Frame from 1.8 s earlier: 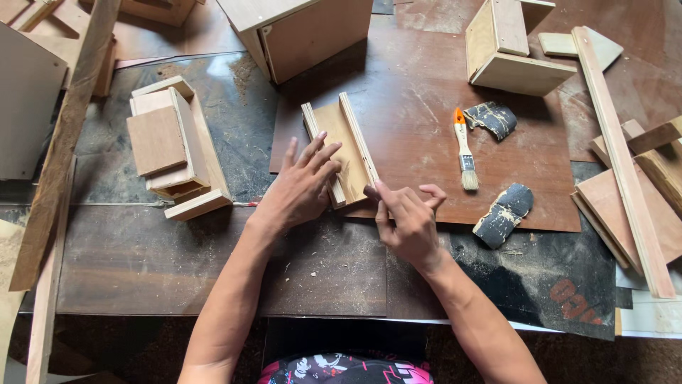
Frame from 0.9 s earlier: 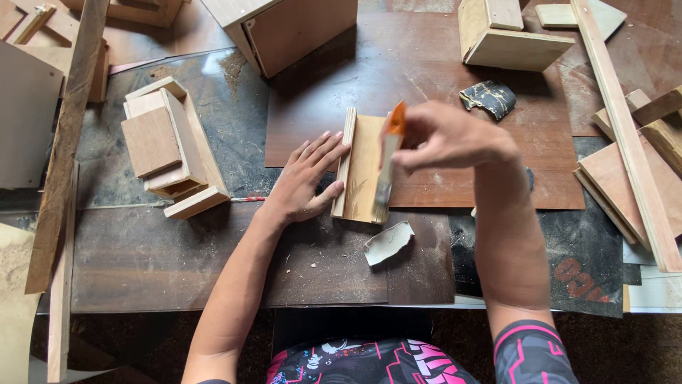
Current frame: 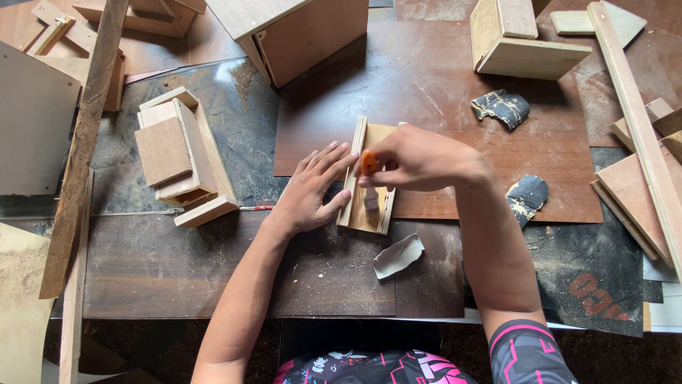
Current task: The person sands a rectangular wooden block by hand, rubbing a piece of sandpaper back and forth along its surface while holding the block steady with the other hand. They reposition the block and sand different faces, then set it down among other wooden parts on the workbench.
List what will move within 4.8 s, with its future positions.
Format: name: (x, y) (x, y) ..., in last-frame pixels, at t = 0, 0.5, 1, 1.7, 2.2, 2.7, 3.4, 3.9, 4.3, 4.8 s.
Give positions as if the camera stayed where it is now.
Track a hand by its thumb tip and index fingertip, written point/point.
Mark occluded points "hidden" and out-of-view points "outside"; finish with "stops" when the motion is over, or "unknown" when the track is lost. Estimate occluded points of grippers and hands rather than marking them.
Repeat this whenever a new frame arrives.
light wooden U-shaped channel: (372, 176) (374, 174) (371, 171) (376, 161) (371, 168) (374, 163) (298, 125) (164, 107) (136, 121) (136, 125)
paintbrush with orange-tipped handle: (370, 181) (387, 120) (372, 127) (348, 153) (380, 124) (404, 96) (428, 119) stops
left hand: (350, 192)/(355, 151) (352, 185)/(356, 145) (347, 179)/(351, 140) (344, 176)/(349, 136) (342, 166)/(346, 138) (347, 181)/(333, 146) (274, 190)/(293, 180) outside/(48, 199) outside/(2, 206) outside/(24, 201)
right hand: (366, 176)/(365, 175) (374, 119)/(384, 125) (363, 133)/(363, 136) (324, 149)/(324, 136) (356, 141)/(358, 143) (385, 85)/(397, 91) (288, 174)/(277, 169) (60, 141)/(98, 185) outside/(40, 165) outside/(29, 142)

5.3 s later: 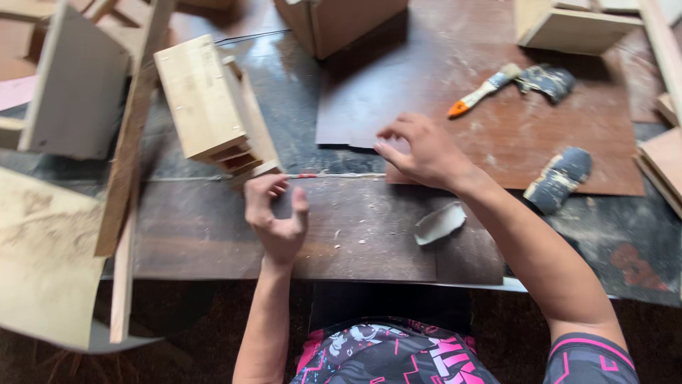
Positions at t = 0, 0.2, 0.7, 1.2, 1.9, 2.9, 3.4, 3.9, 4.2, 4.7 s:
sandpaper piece with pale backing: (440, 224) (440, 224) (423, 223) (524, 186) (615, 170) outside stops
long pale wooden strip: (663, 59) (663, 59) (663, 59) (663, 59) outside (594, 66) stops
flat assembly of boards and slats with a pale blue panel: (663, 165) (663, 165) (663, 165) (663, 165) (663, 165) outside outside outside (676, 105) outside
dark wooden block with two end posts: hidden outside outside outside outside outside outside outside (630, 168) (658, 160)
left hand: (300, 190)/(285, 179) (409, 231)/(398, 202) (479, 199)/(481, 190) (650, 166)/(654, 154) (678, 143)/outside outside outside outside outside outside
right hand: (381, 152)/(384, 141) (436, 221)/(429, 194) (486, 220)/(484, 191) (626, 197)/(638, 172) outside outside outside outside outside outside

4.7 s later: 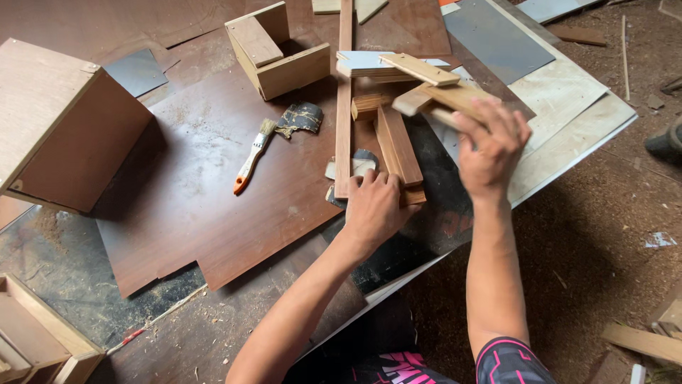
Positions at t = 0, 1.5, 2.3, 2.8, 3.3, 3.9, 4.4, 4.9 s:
dark wooden block with two end posts: (397, 147) (184, 215) (172, 209) (150, 213) (142, 188) (161, 188) (167, 192) (169, 198)
left hand: (422, 213)/(392, 185) (131, 254)/(126, 253) (68, 234)/(95, 237) (3, 250)/(40, 216) (64, 238)/(69, 207) (91, 223)/(80, 215) (83, 223)/(44, 199) (77, 220)/(71, 213)
right hand: (459, 124)/(456, 120) (242, 195)/(230, 165) (241, 190)/(226, 167) (195, 189)/(188, 149) (194, 137)/(179, 146) (211, 162)/(194, 138) (207, 156)/(203, 132) (202, 179)/(198, 140)

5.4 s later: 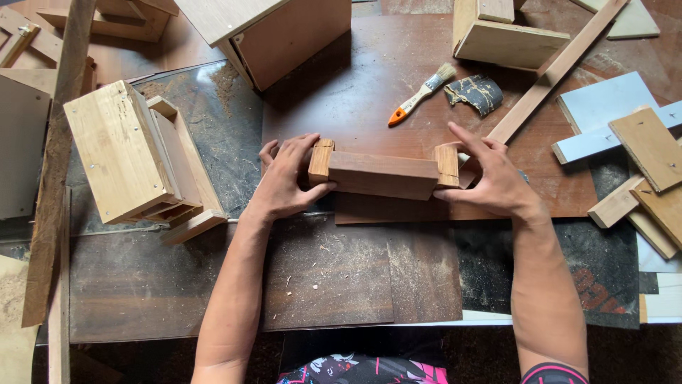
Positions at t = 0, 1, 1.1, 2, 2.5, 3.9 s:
sandpaper piece with pale backing: (463, 173) (463, 173) (463, 173) (520, 135) (399, 153) (366, 138)
dark wooden block with two end posts: (383, 175) (374, 158) (374, 157) (365, 151) (371, 172) (361, 149)
left hand: (333, 191)/(316, 133) (330, 178)/(306, 148) (337, 181)/(306, 150) (337, 183)/(303, 148) (350, 217)/(329, 161) (342, 193)/(320, 152)
right hand: (440, 201)/(449, 126) (455, 149)/(447, 149) (462, 155)/(474, 159) (541, 130)/(539, 118) (386, 197)/(391, 159) (367, 170)/(382, 136)

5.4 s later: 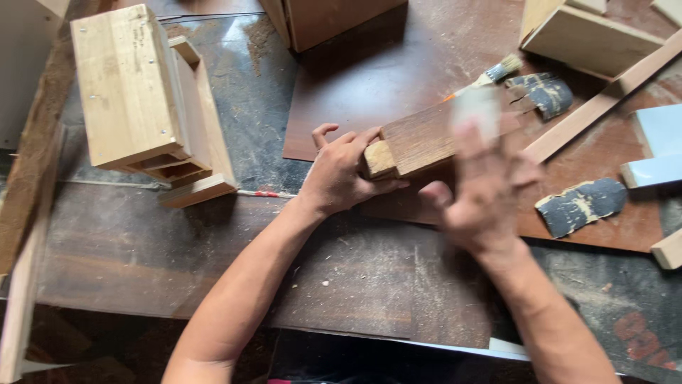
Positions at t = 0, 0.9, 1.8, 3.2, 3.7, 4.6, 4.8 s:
sandpaper piece with pale backing: (476, 112) (475, 104) (525, 93) (488, 111) (486, 113) (416, 137) (513, 107)
dark wooden block with two end posts: (439, 135) (451, 122) (447, 125) (445, 140) (446, 138) (447, 131) (442, 132)
right hand: (433, 186)/(468, 120) (437, 177)/(464, 117) (478, 145)/(508, 101) (453, 169)/(476, 120) (449, 169)/(473, 121) (403, 212)/(418, 156) (466, 154)/(494, 124)

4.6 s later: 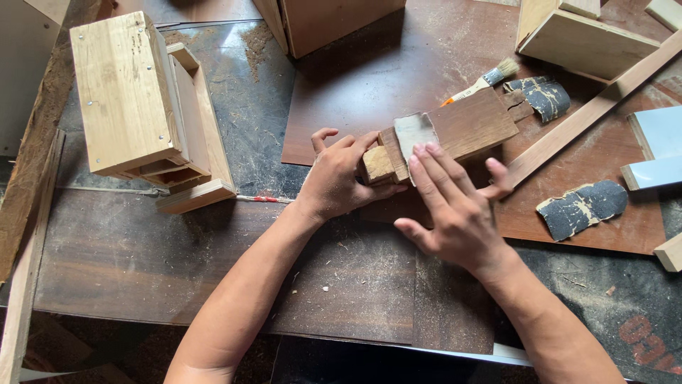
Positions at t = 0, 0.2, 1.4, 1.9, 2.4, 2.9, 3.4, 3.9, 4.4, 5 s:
sandpaper piece with pale backing: (417, 139) (515, 106) (416, 137) (412, 138) (433, 130) (435, 128) (449, 123) (467, 120) (507, 108) (440, 127)
right hand: (404, 215)/(418, 158) (468, 155)/(496, 124) (400, 233)/(418, 159) (395, 234)/(411, 164) (405, 226)/(427, 158) (402, 225)/(424, 156) (406, 219)/(435, 151) (415, 205)/(446, 149) (434, 188)/(479, 134) (401, 231)/(425, 159)

